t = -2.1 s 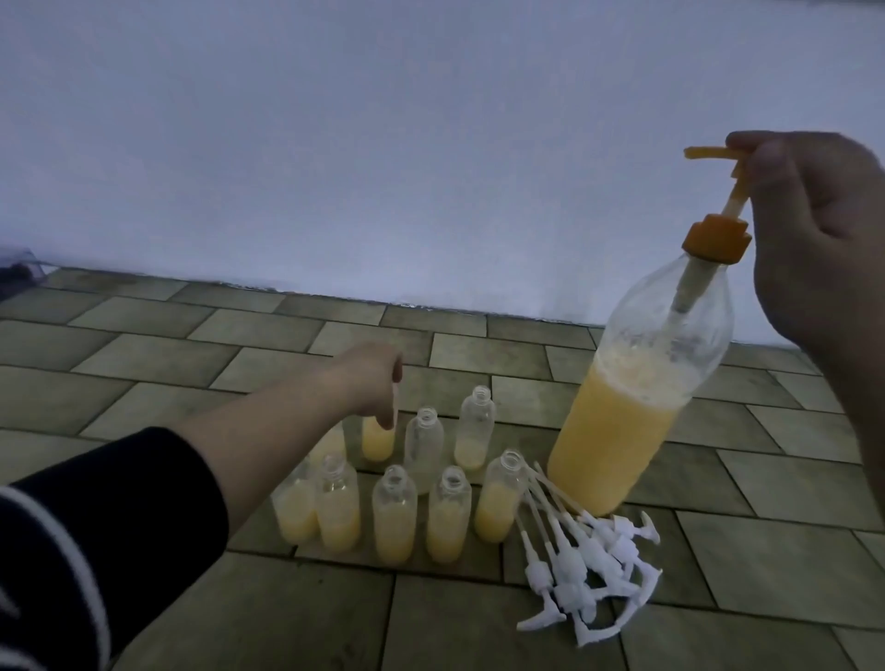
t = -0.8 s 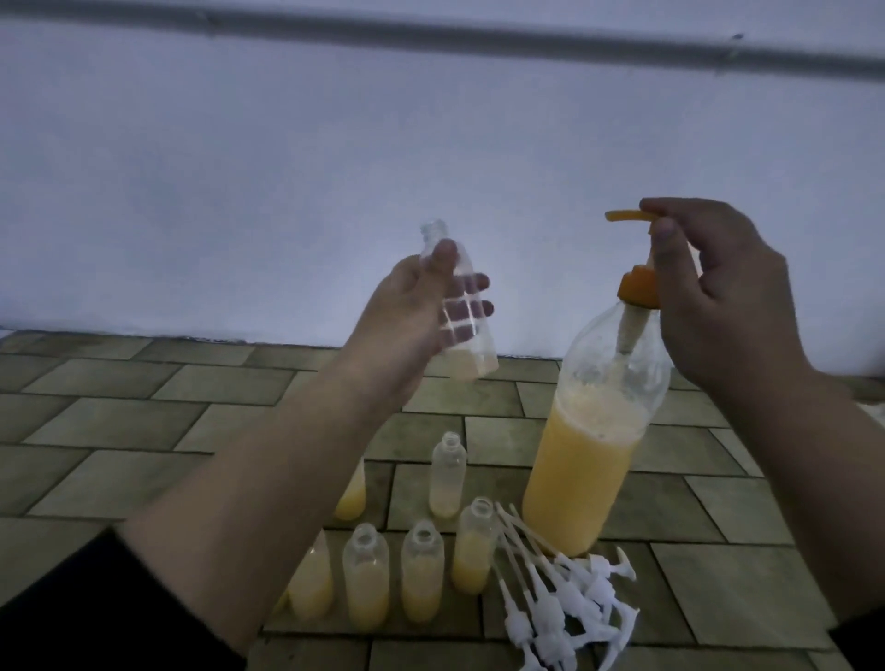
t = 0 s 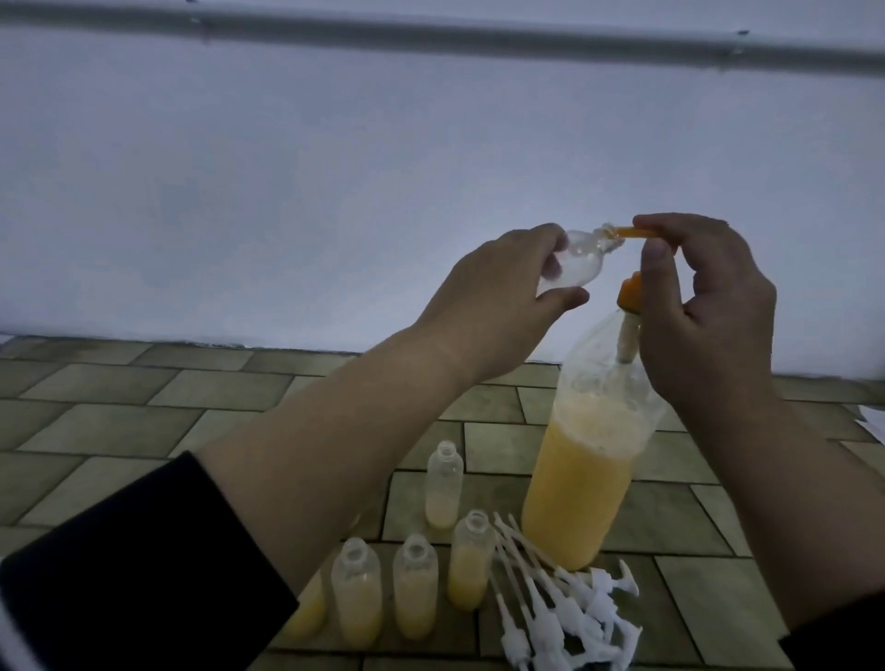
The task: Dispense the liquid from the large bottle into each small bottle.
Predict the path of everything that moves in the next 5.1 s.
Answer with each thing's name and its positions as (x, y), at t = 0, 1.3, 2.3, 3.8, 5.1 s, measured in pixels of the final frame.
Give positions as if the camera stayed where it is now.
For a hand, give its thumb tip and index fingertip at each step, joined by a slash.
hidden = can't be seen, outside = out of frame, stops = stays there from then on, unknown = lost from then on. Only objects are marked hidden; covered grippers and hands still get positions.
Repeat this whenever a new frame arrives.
small clear bottle: (564, 266) (581, 255) (577, 274) (567, 267) (567, 284)
right hand: (663, 242)/(639, 223) (659, 241)/(645, 219) (662, 254)/(634, 239) (659, 236)/(626, 229) (650, 264)/(628, 249)

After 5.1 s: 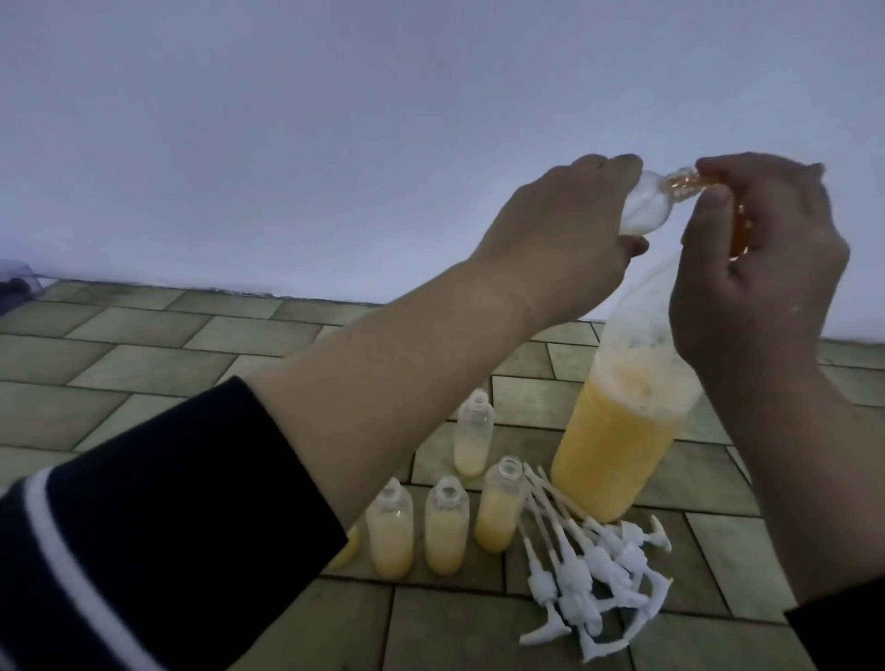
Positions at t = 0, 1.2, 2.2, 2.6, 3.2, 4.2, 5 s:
small clear bottle: (637, 206) (402, 463) (406, 473) stops
small clear bottle: (473, 433) (473, 433) (472, 414) (523, 233) (626, 190) (635, 198) (650, 191)
left hand: (646, 228)/(628, 192) (410, 463)/(412, 423) (488, 413)/(476, 385) (523, 169)/(529, 195) (652, 216)/(631, 175) (649, 218)/(644, 162) (659, 213)/(655, 165)
right hand: (733, 189)/(703, 176) (760, 119)/(722, 109) (751, 134)/(717, 123) (754, 137)/(718, 117) (768, 126)/(717, 119) (742, 165)/(706, 146) (740, 164)/(711, 149)

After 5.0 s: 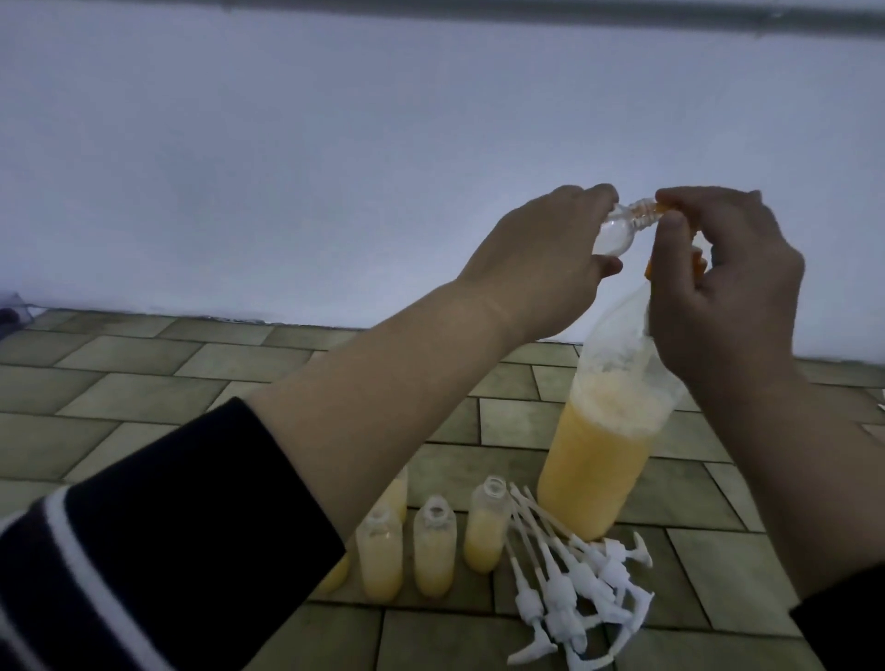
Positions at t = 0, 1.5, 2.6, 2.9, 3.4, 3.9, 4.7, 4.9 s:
small clear bottle: (610, 232) (613, 238) (622, 219) (612, 235) (606, 235) (613, 221) (612, 244) (617, 227)
left hand: (619, 251)/(614, 209) (619, 258)/(619, 211) (636, 237)/(635, 182) (628, 255)/(621, 205) (625, 251)/(618, 198) (628, 244)/(623, 194) (627, 263)/(622, 214) (634, 245)/(628, 190)
right hand: (683, 211)/(661, 196) (696, 217)/(657, 206) (732, 186)/(678, 184) (696, 216)/(664, 201) (709, 197)/(656, 202) (701, 190)/(662, 192) (690, 220)/(661, 211) (713, 193)/(676, 187)

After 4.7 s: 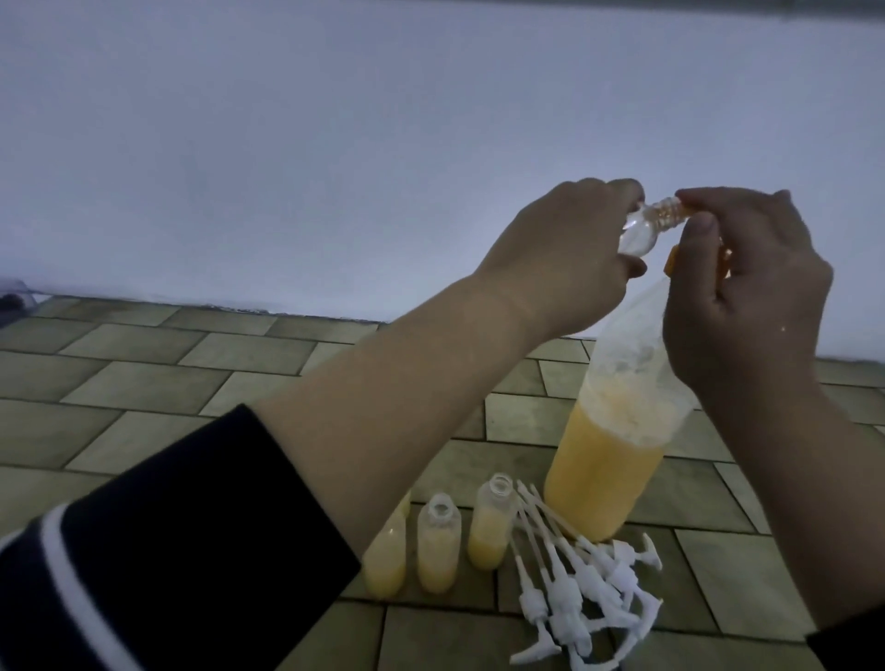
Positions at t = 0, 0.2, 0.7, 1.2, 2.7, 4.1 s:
large bottle with orange pump: (625, 408) (625, 408) (625, 408) (625, 408) (625, 408) (601, 366)
small clear bottle: (635, 234) (642, 215) (638, 216) (644, 219) (454, 458) (445, 455)
left hand: (645, 255)/(641, 204) (654, 237)/(649, 177) (655, 245)/(651, 189) (654, 245)/(650, 194) (468, 453)/(476, 416) (524, 299)/(493, 254)
right hand: (716, 209)/(684, 201) (744, 180)/(701, 175) (731, 198)/(700, 182) (732, 197)/(699, 188) (638, 474)/(676, 413) (572, 462)/(619, 415)

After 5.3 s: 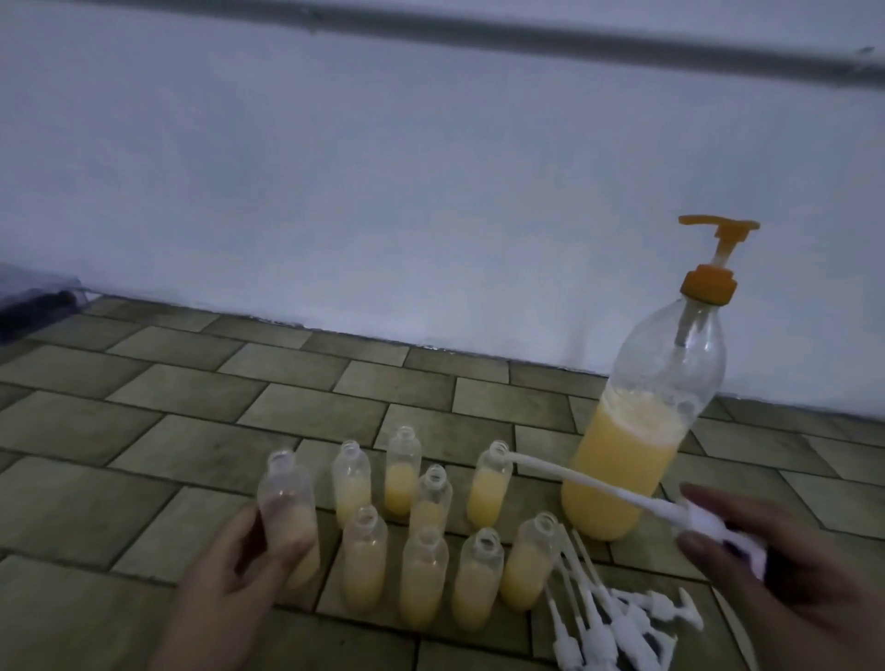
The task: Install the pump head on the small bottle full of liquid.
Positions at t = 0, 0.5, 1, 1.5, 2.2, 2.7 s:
small clear bottle: (289, 520) (371, 485) (397, 492) (460, 471) (475, 475) (481, 474)
white pump head: (696, 520) (652, 429) (615, 424) (510, 372) (506, 353) (504, 351)
left hand: (314, 540)/(301, 495) (398, 526)/(383, 439) (438, 532)/(425, 432) (470, 512)/(488, 453) (510, 507)/(511, 453) (512, 506)/(516, 458)
right hand: (689, 565)/(676, 493) (648, 440)/(634, 372) (597, 444)/(571, 375) (568, 342)/(514, 304) (538, 344)/(493, 333) (538, 353)/(489, 329)

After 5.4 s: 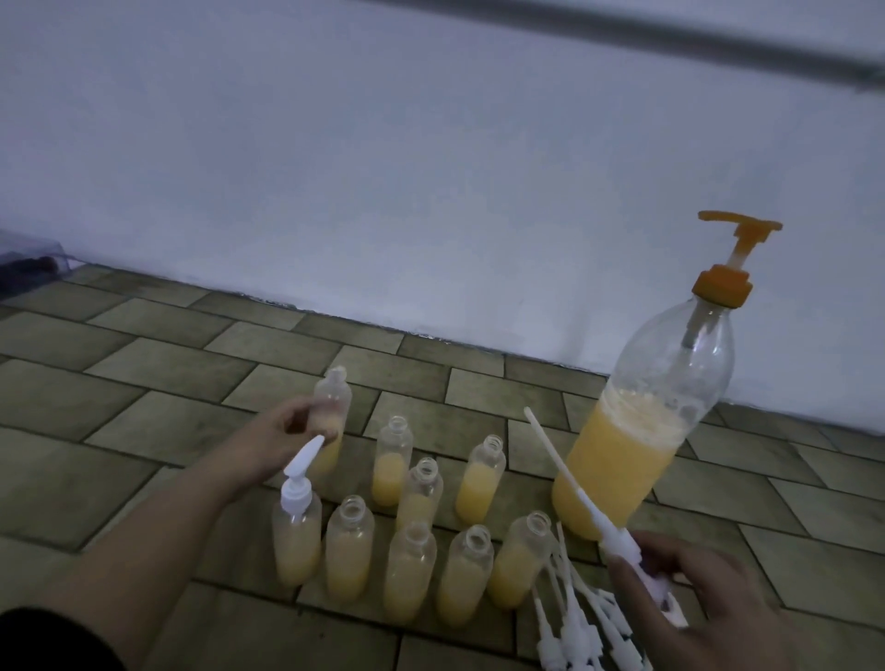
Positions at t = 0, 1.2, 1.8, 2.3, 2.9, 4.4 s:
small clear bottle: (326, 422) (443, 400) (459, 410) (479, 415) (461, 386) (310, 471)
white pump head: (619, 548) (503, 310) (494, 296) (523, 304) (509, 312) (302, 428)
left hand: (341, 435)/(347, 407) (470, 417)/(485, 377) (466, 402)/(501, 391) (501, 400)/(519, 376) (493, 398)/(493, 371) (243, 475)/(251, 440)
right hand: (607, 575)/(603, 553) (485, 281)/(494, 302) (494, 290)/(476, 269) (511, 305)/(512, 295) (501, 320)/(496, 292) (592, 636)/(612, 628)

